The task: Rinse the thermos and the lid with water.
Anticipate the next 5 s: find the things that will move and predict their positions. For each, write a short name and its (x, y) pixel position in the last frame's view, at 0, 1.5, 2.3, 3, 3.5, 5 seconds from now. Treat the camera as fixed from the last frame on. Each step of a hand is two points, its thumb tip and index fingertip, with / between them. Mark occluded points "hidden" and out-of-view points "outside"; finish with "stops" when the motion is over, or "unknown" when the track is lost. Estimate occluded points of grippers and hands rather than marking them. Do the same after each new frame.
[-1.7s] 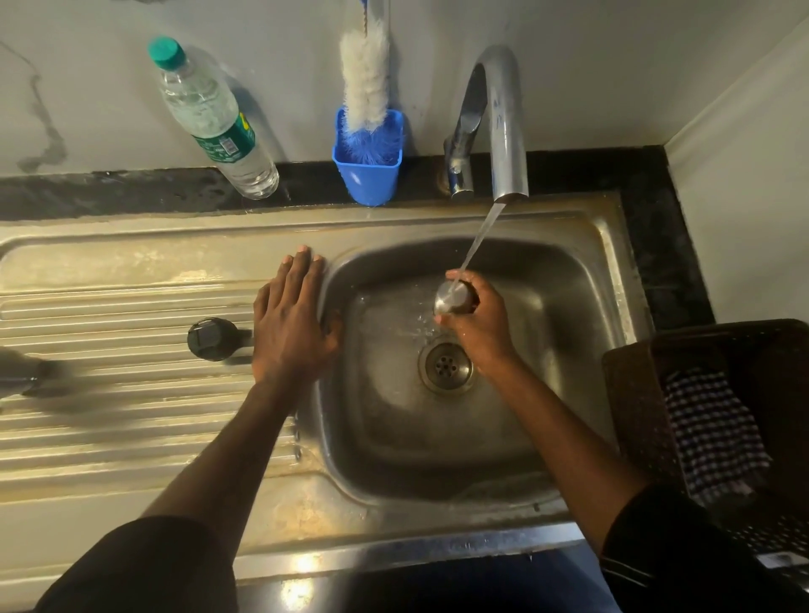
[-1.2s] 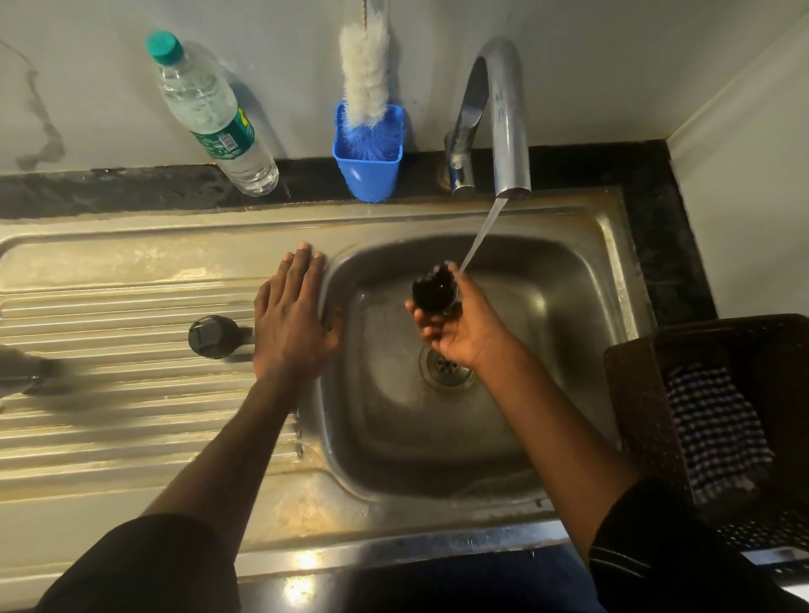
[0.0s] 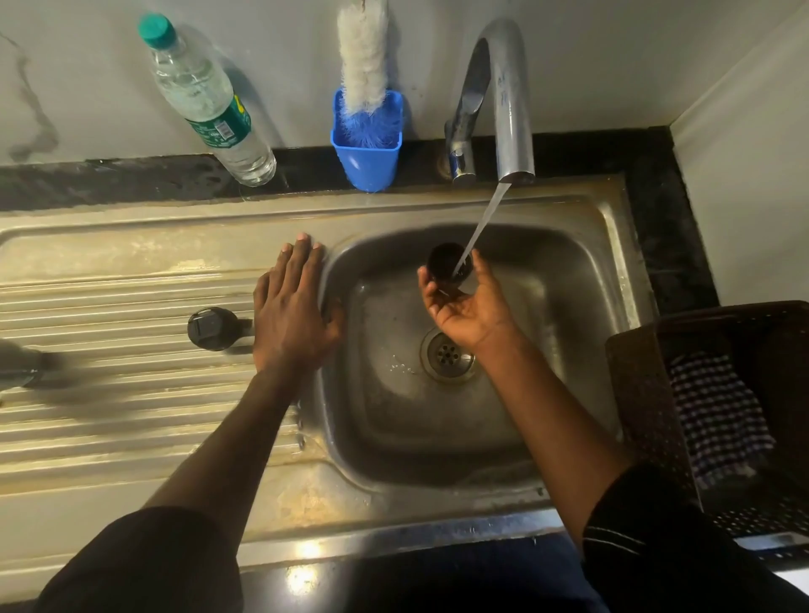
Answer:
steel thermos cup lid: (449, 264) (454, 256) (435, 264) (462, 251) (448, 256) (437, 339)
left hand: (338, 299)/(312, 243) (336, 301)/(313, 245) (341, 304)/(315, 246) (394, 240)/(393, 222) (408, 151)/(435, 163) (305, 445)/(299, 403)
right hand: (464, 252)/(430, 274) (464, 248)/(427, 253) (446, 235)/(423, 257) (476, 232)/(444, 247) (436, 278)/(443, 236) (428, 370)/(455, 317)

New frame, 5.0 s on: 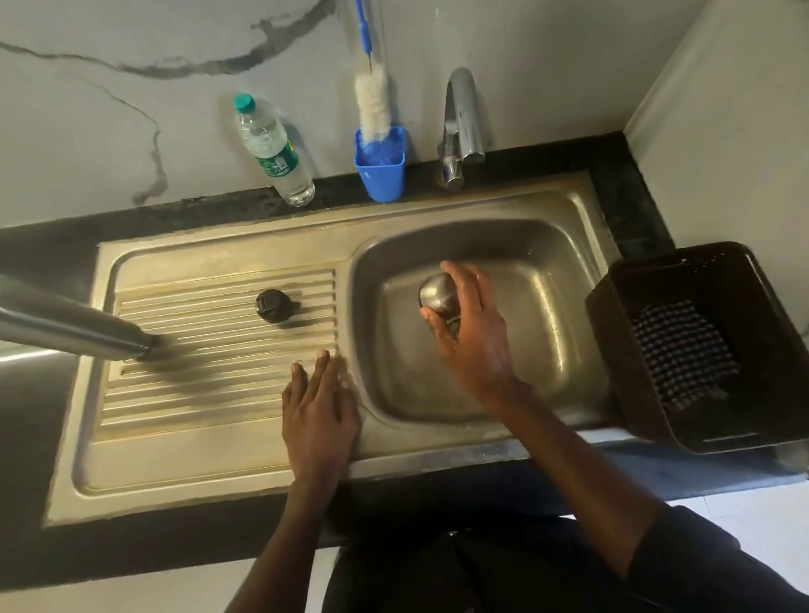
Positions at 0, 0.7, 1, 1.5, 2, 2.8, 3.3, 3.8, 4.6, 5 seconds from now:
steel thermos cup lid: (439, 294) (380, 344) (225, 342) (183, 336) (191, 331) stops
black thermos stopper: (274, 306) (274, 306) (274, 306) (274, 306) (274, 310) (460, 285) (464, 260) (455, 257) (450, 266) (449, 270)
left hand: (343, 387)/(337, 359) (284, 396)/(286, 366) (191, 404)/(193, 383) (185, 407)/(184, 381) (185, 411)/(183, 384) (383, 267)/(395, 250) (453, 169)/(451, 185) (453, 170)/(450, 185) (352, 269)/(344, 262) (356, 269)/(344, 263)
right hand: (431, 311)/(448, 271) (358, 358)/(376, 319) (209, 369)/(212, 320) (177, 352)/(163, 318) (272, 330)/(262, 308) (467, 270)/(448, 277) (466, 241)/(451, 254) (459, 239)/(444, 251) (451, 252)/(435, 261) (455, 261)/(444, 267)

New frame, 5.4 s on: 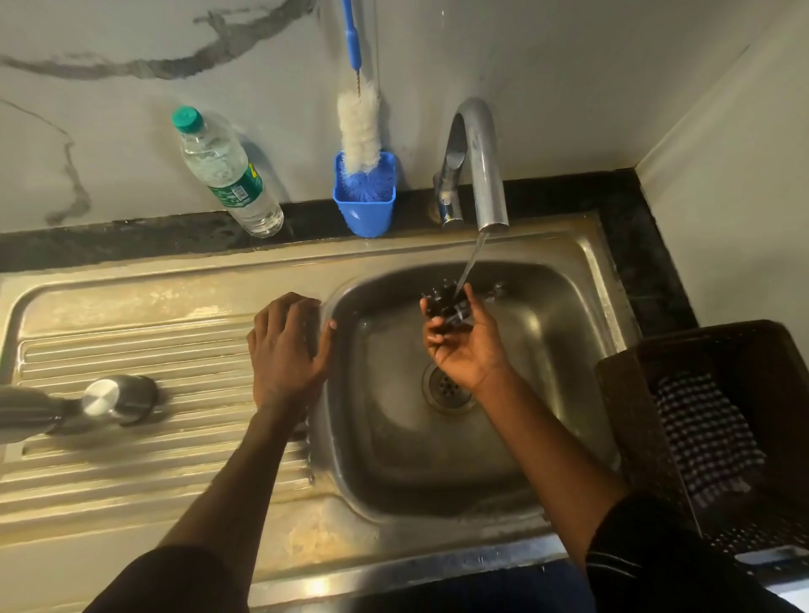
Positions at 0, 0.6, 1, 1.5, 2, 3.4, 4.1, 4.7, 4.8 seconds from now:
black thermos stopper: (446, 305) (447, 306) (443, 313) (436, 309) (441, 321) (443, 315) (439, 299) (516, 268) (478, 328)
left hand: (332, 324)/(319, 310) (334, 324)/(319, 311) (336, 323)/(320, 312) (333, 326)/(318, 310) (333, 328)/(318, 311) (335, 327)/(319, 311) (368, 287)/(370, 272) (399, 250)/(413, 245) (363, 305)/(375, 296)
right hand: (460, 290)/(431, 301) (458, 284)/(430, 300) (452, 285)/(425, 304) (446, 292)/(431, 303) (437, 310)/(435, 299) (448, 297)/(427, 311) (443, 299)/(442, 277) (493, 299)/(531, 253) (466, 339)/(482, 316)

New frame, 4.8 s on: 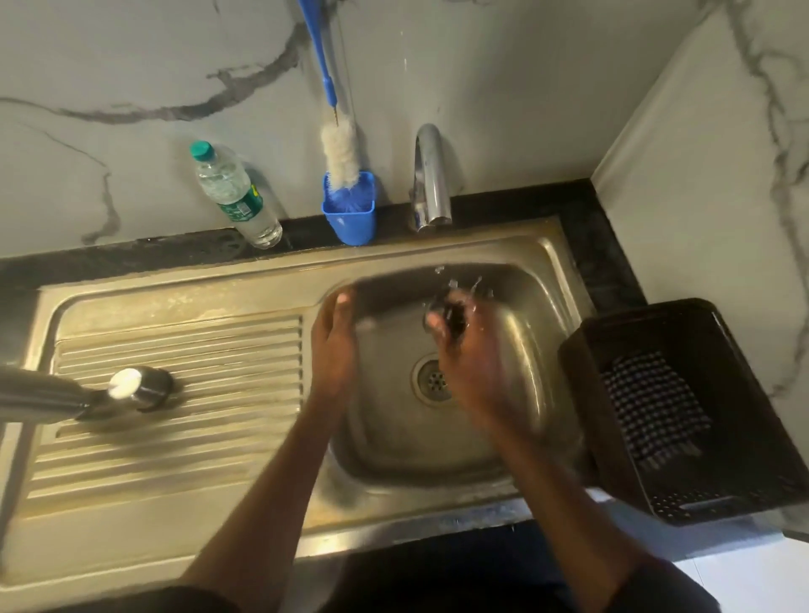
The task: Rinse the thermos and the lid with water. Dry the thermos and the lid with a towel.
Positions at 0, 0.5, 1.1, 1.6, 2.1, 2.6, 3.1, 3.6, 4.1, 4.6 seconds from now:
black thermos stopper: (446, 316) (416, 316) (368, 414) (198, 381) stops
checkered towel: (654, 408) (654, 408) (654, 408) (654, 408) (654, 408) (654, 408) (654, 408) (654, 408) (654, 408) (628, 387)
left hand: (345, 297)/(357, 291) (287, 416)/(285, 396) (220, 472)/(217, 449) (137, 477)/(136, 473) (147, 477)/(141, 460) (193, 412)/(192, 375) (299, 361)/(283, 318) (292, 356)/(289, 334) (411, 375)/(420, 338) (594, 386)/(605, 360)
right hand: (434, 323)/(448, 304) (411, 342)/(425, 309) (355, 386)/(361, 398) (169, 410)/(181, 364) (169, 405)/(186, 348) (264, 411)/(253, 367) (318, 312)/(310, 276) (317, 308)/(327, 272) (455, 377)/(466, 349) (644, 405)/(646, 385)

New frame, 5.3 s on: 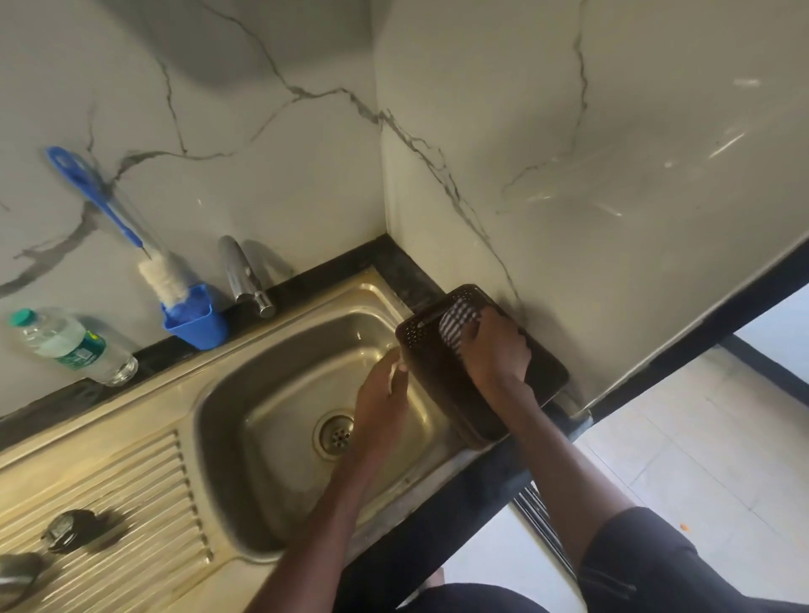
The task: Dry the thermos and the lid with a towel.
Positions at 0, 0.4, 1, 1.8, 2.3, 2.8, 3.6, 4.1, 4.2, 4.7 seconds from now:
steel thermos body: outside outside outside outside (61, 439) (119, 418) (92, 414) (115, 420) (119, 418) (103, 417)
checkered towel: (460, 325) (352, 345) (111, 501) outside (175, 433) (143, 410) outside outside outside outside
left hand: (396, 364)/(393, 347) (279, 350)/(325, 349) (8, 561)/(11, 553) outside (28, 470)/outside (6, 420)/(88, 403) outside/(74, 412) outside/(64, 416) outside/(65, 417) outside/(60, 387)
right hand: (474, 314)/(478, 322) (359, 306)/(356, 312) (79, 487)/(86, 483) outside (173, 417)/(174, 400) (140, 443)/(128, 402) outside outside outside outside

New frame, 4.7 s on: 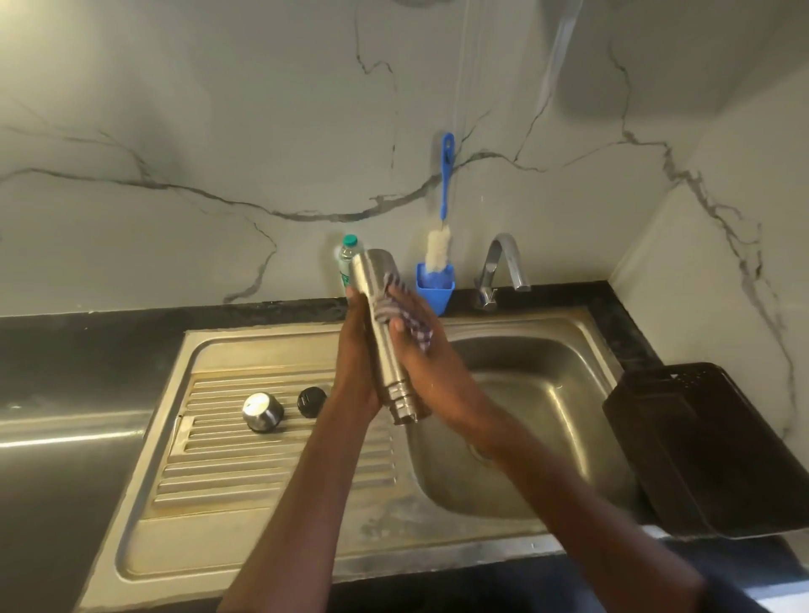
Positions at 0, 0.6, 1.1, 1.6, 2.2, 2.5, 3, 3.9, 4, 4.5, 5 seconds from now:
steel thermos body: (386, 334) (401, 342) (417, 345) (400, 324) (394, 324) (410, 335) (417, 342) (421, 323) (407, 316) (430, 315) (424, 322)
checkered towel: (403, 311) (410, 282) (419, 260) (397, 335) (391, 349) (430, 257) (407, 312) (440, 261) (433, 286) (440, 247) (424, 308)
left hand: (360, 290)/(397, 300) (367, 302)/(410, 305) (381, 306)/(415, 308) (375, 309)/(404, 317) (370, 308)/(400, 314) (374, 302)/(414, 305) (394, 328)/(411, 326) (390, 296)/(424, 300) (379, 287)/(411, 294) (400, 298)/(425, 291) (402, 301)/(425, 302)
right hand: (384, 325)/(394, 287) (392, 286)/(394, 268) (402, 273)/(415, 236) (373, 363)/(373, 307) (367, 382)/(371, 322) (406, 263)/(405, 257) (372, 338)/(391, 277) (427, 265)/(418, 262) (413, 296)/(403, 287) (424, 253)/(438, 224) (397, 325)/(426, 267)

